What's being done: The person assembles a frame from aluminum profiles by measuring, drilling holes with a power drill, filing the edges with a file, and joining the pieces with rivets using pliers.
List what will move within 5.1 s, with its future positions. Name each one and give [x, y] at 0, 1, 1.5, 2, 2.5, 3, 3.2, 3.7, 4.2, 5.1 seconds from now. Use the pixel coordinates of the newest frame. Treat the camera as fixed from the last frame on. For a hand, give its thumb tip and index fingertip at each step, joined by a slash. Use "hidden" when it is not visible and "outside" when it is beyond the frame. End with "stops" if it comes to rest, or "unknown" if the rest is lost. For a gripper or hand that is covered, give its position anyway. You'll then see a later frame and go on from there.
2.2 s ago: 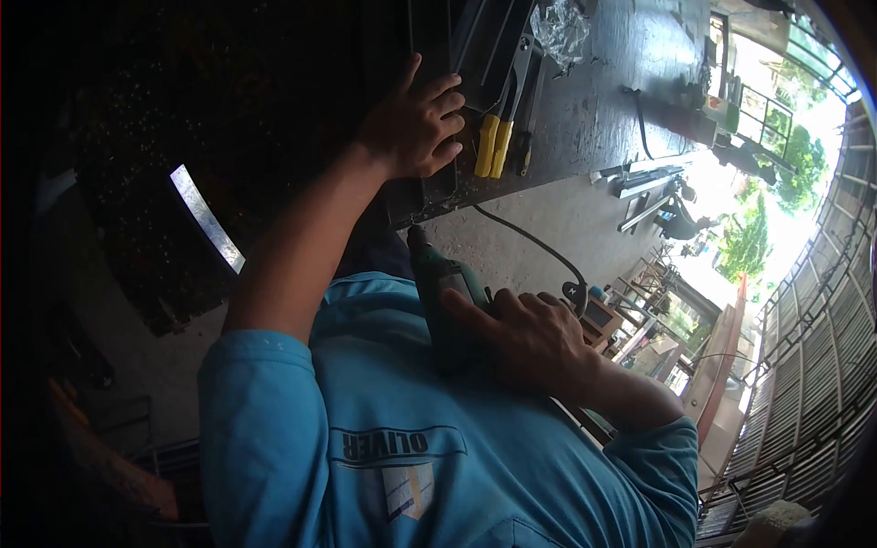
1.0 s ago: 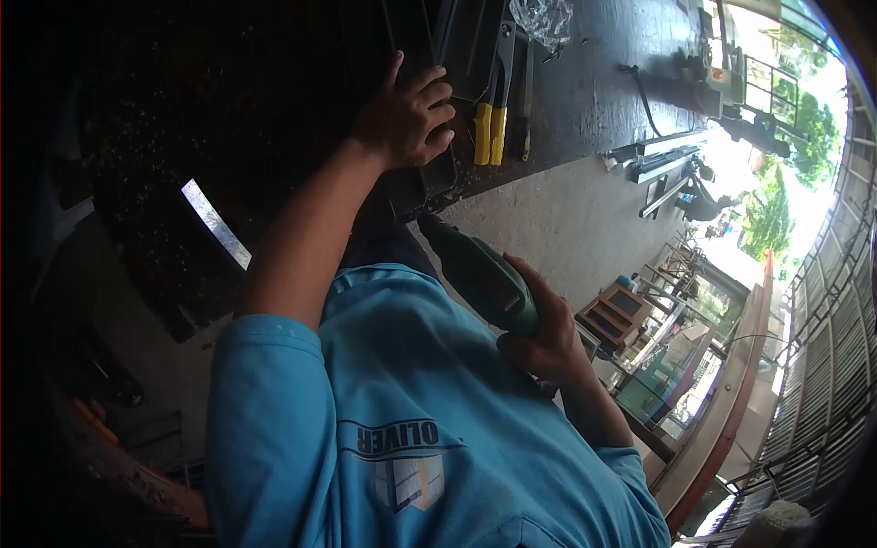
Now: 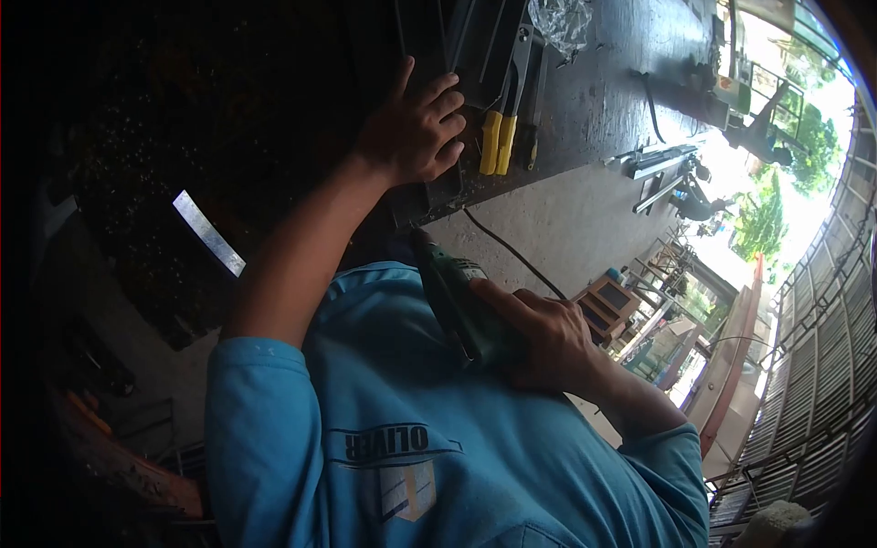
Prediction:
green power drill: [462, 308] [507, 222] [541, 301] [598, 99] [592, 113] stops
flat file with black and yellow handle: [537, 112] [537, 112] [537, 112] [537, 112] [538, 117] [431, 283] [416, 283] [410, 269] [415, 267] [402, 279]
long dark aluminum profile: [384, 66] [384, 66] [384, 66] [384, 66] [400, 63] [413, 76] [390, 73] [386, 105] [384, 115] [376, 137]
left hand: [457, 145]/[453, 124] [459, 143]/[460, 122] [462, 145]/[462, 126] [454, 161]/[453, 134] [420, 159]/[378, 124] [421, 166]/[390, 134] [395, 163]/[409, 106] [393, 167]/[378, 111] stops
right hand: [506, 357]/[479, 277] [538, 286]/[512, 226] [551, 362]/[550, 297] [584, 131]/[617, 101] [527, 147]/[536, 129] [446, 302]/[442, 309] [429, 304]/[427, 313] [412, 278]/[410, 291] [412, 272]/[411, 284] [402, 288]/[402, 298]

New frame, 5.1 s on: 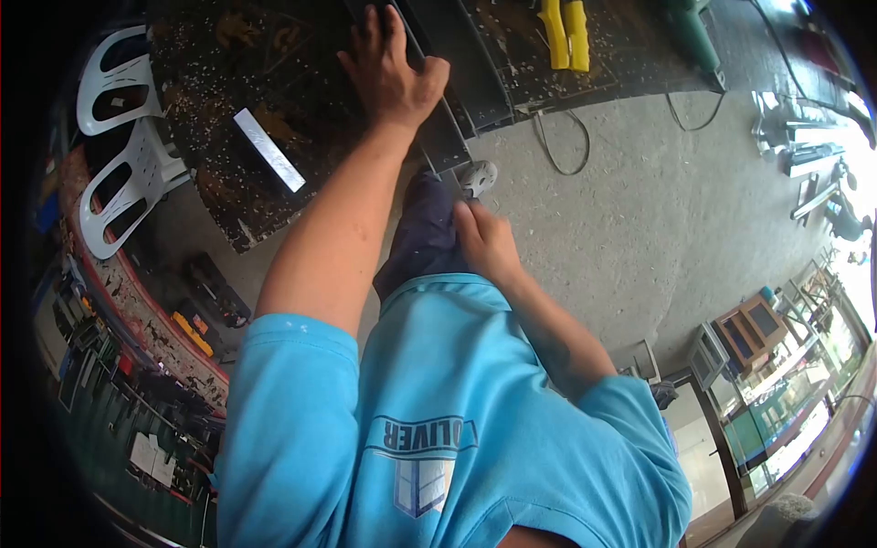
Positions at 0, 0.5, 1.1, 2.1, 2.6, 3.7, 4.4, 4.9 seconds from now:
flat file with black and yellow handle: [458, 196] [464, 203] [479, 203] [422, 226] [431, 220] [446, 191] [473, 179] [504, 187]
long dark aluminum profile: [377, 21] [372, 8] outside [357, 1] outside outside stops
right hand: [459, 209]/[464, 225] [465, 218]/[466, 235] [486, 223]/[483, 244] [443, 228]/[417, 241] [445, 201]/[425, 201] [466, 182]/[449, 181] [491, 177]/[475, 178] [519, 183]/[500, 186]

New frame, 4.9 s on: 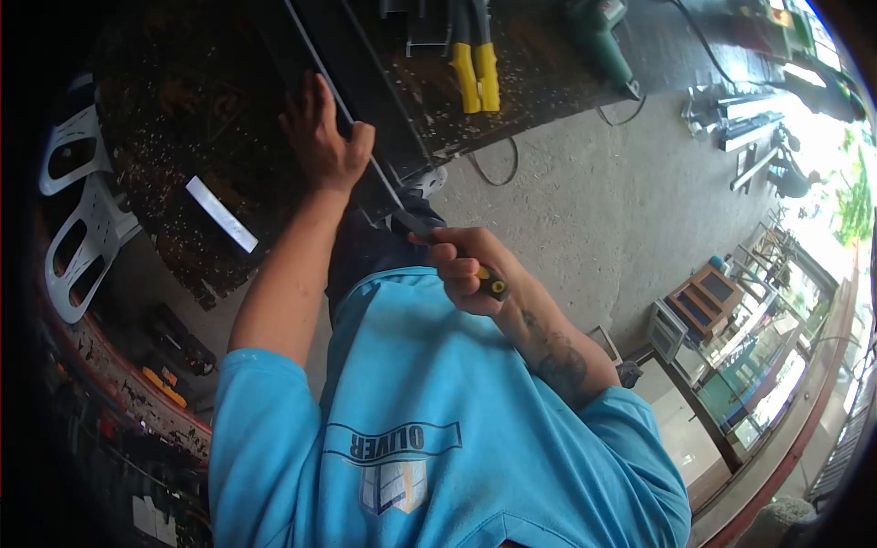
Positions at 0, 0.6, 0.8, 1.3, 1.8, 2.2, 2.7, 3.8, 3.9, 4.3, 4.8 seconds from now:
flat file with black and yellow handle: [428, 236] [430, 239] [410, 254] [412, 288] [436, 264] [449, 243] [435, 229] [426, 213] [446, 221] [443, 213] [454, 229]
long dark aluminum profile: [295, 62] [295, 66] [296, 63] [290, 55] [275, 73] stops
long dark aluminum profile: [351, 62] [351, 62] [351, 62] [351, 62] [326, 26] [340, 47] hidden [337, 56] [335, 52] stops
left hand: [359, 126]/[322, 74] [356, 122]/[321, 73] [358, 121]/[325, 73] [356, 125]/[316, 75] [393, 65]/[358, 18] [401, 94]/[368, 60] unknown
right hand: [440, 230]/[425, 236] [426, 231]/[418, 236] [413, 240]/[402, 246] [430, 292]/[414, 302] [445, 286]/[448, 290] [457, 265]/[458, 276] [440, 241]/[444, 257] [435, 215]/[437, 230] [454, 233]/[456, 248] [451, 217]/[453, 233] [454, 231]/[455, 244]

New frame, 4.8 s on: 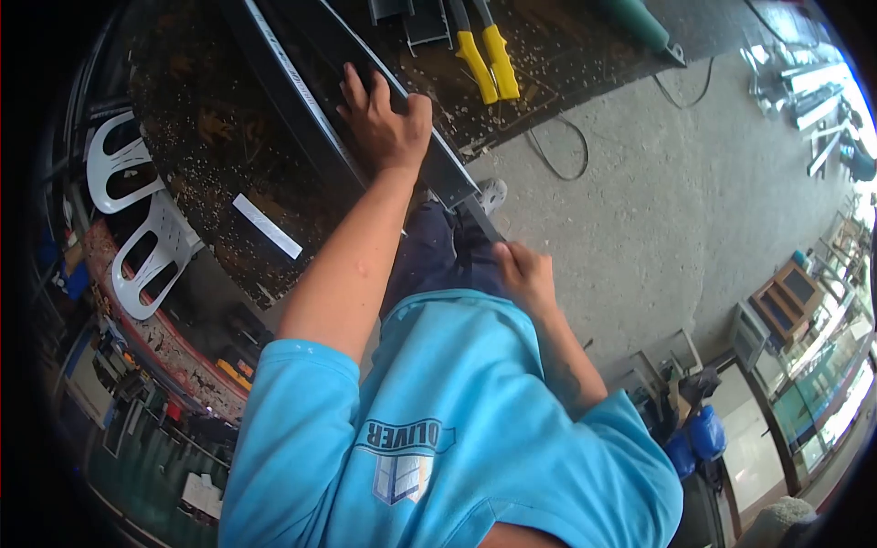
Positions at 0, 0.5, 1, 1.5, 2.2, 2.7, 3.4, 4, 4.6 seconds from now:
flat file with black and yellow handle: [489, 230] [471, 212] [466, 215] [457, 212] [464, 211] [496, 222] [503, 258] [449, 256] [449, 226]
right hand: [487, 232]/[493, 245] [482, 225]/[487, 239] [472, 228]/[483, 244] [462, 220]/[473, 233] [470, 219]/[481, 234] [504, 240]/[510, 254] [505, 269]/[495, 243] [455, 260]/[455, 240] [457, 222]/[452, 215]

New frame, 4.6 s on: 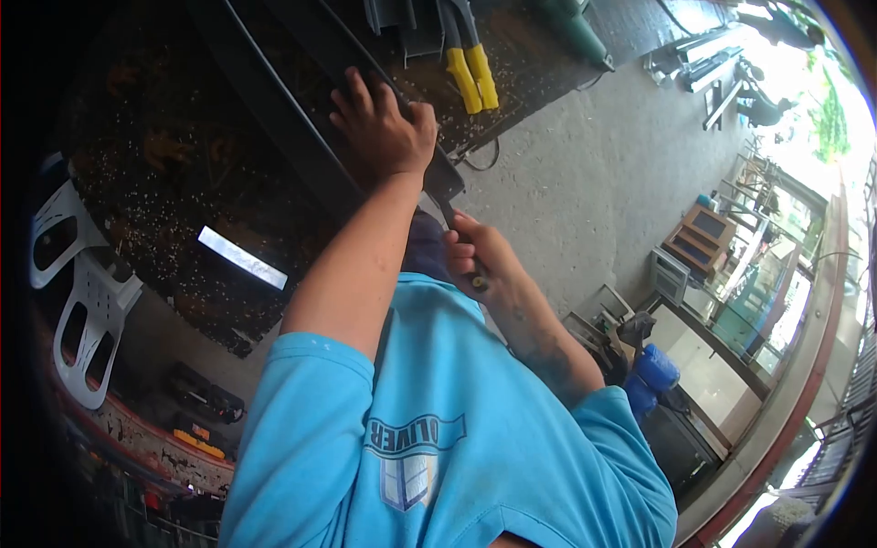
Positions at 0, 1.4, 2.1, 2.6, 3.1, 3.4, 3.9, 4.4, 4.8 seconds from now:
flat file with black and yellow handle: [451, 223] [487, 207] [493, 200] [461, 237] [530, 251] [524, 214] [574, 41] outside [523, 25]
long dark aluminum profile: [274, 103] [274, 103] [274, 103] [274, 103] [274, 103] [221, 45] [243, 27] outside outside
long dark aluminum profile: [340, 66] [333, 80] [334, 81] [330, 75] [305, 41] [272, 23] [267, 6] outside outside
left hand: [414, 108]/[381, 77] [408, 100]/[377, 81] [409, 102]/[378, 82] [411, 105]/[377, 79] [412, 108]/[375, 82] [350, 121]/[320, 83] [324, 83]/[297, 54] [378, 62]/[377, 22] [370, 33]/outside
right hand: [460, 219]/[449, 214] [486, 191]/[494, 200] [500, 184]/[501, 189] [469, 228]/[457, 220] [538, 279]/[535, 259] [554, 251]/[565, 222] [605, 95]/[607, 58] [599, 29]/outside outside

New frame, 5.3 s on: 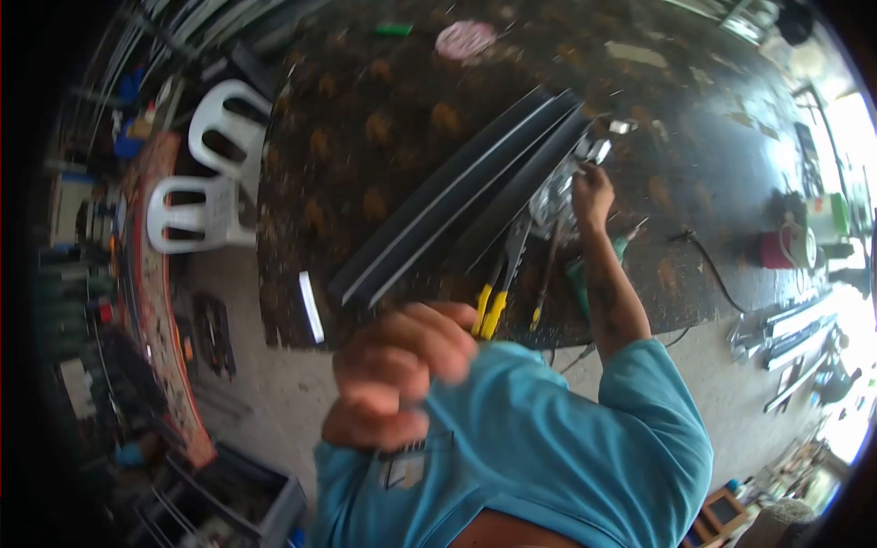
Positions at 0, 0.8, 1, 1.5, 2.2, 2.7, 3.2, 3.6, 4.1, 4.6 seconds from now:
shiny silver metal strip: [311, 307] [308, 304] [315, 305] [317, 313] [307, 318] [284, 329] stops
small aluminum angle bracket: [599, 151] [394, 321] [386, 317] [368, 305] [348, 292] [326, 321] [319, 306] [320, 308] stops
left hand: [410, 428]/[421, 383] [319, 320]/[301, 312] [313, 329]/[304, 316] [309, 337]/[305, 325] [303, 324]/[299, 313] [313, 331]/[321, 319] [314, 312]/[311, 317] [318, 312]/[314, 318] [318, 315]/[316, 320] [321, 319]/[318, 316]
right hand: [579, 174]/[582, 166] [387, 331]/[381, 314] [362, 300]/[363, 297] [356, 285]/[356, 282] [330, 309]/[325, 292] [315, 322]/[309, 309] [533, 258]/[535, 246] [441, 267]/[439, 256] [343, 299]/[340, 300] [340, 302]/[336, 303]

